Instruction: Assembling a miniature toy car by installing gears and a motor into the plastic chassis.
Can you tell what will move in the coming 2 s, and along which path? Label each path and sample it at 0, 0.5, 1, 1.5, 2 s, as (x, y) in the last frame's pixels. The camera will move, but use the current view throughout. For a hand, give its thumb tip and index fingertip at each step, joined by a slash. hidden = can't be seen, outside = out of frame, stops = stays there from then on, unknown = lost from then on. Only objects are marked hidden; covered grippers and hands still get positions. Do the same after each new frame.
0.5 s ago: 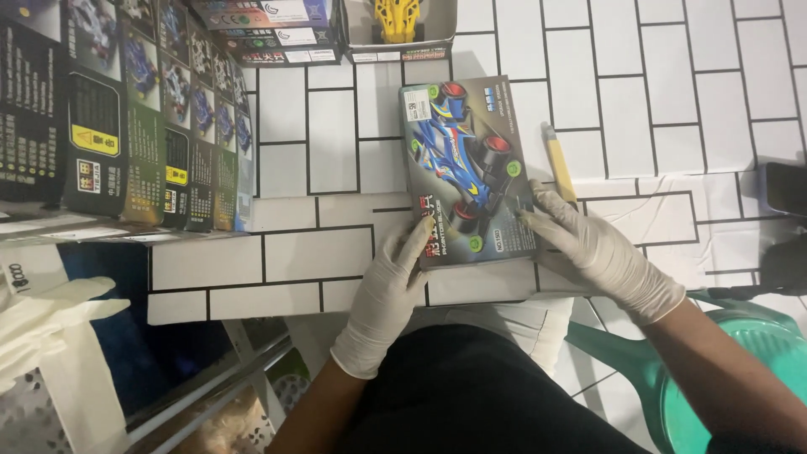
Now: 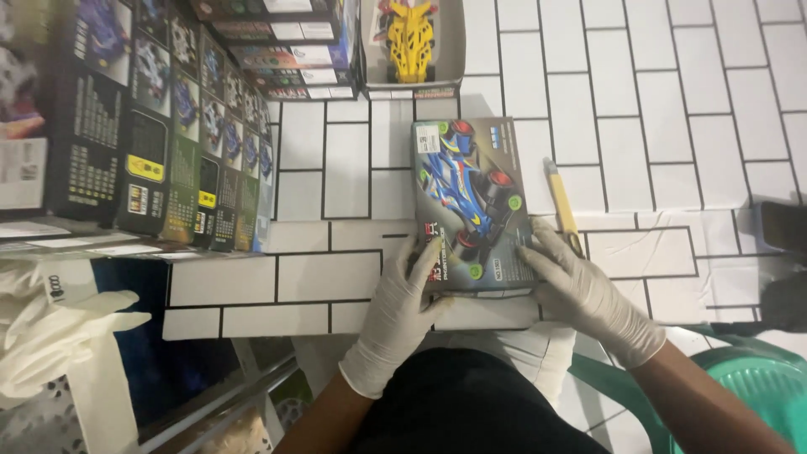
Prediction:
toy car box with blue car picture: (472, 204) (475, 209) (469, 200) outside outside
left hand: (454, 299)/(440, 236) (448, 299)/(442, 240) (441, 281)/(435, 232) (326, 111)/(229, 51) (368, 153)/(342, 109)
right hand: (540, 289)/(522, 253) (533, 286)/(524, 252) (512, 283)/(516, 233) (369, 27)/outside outside

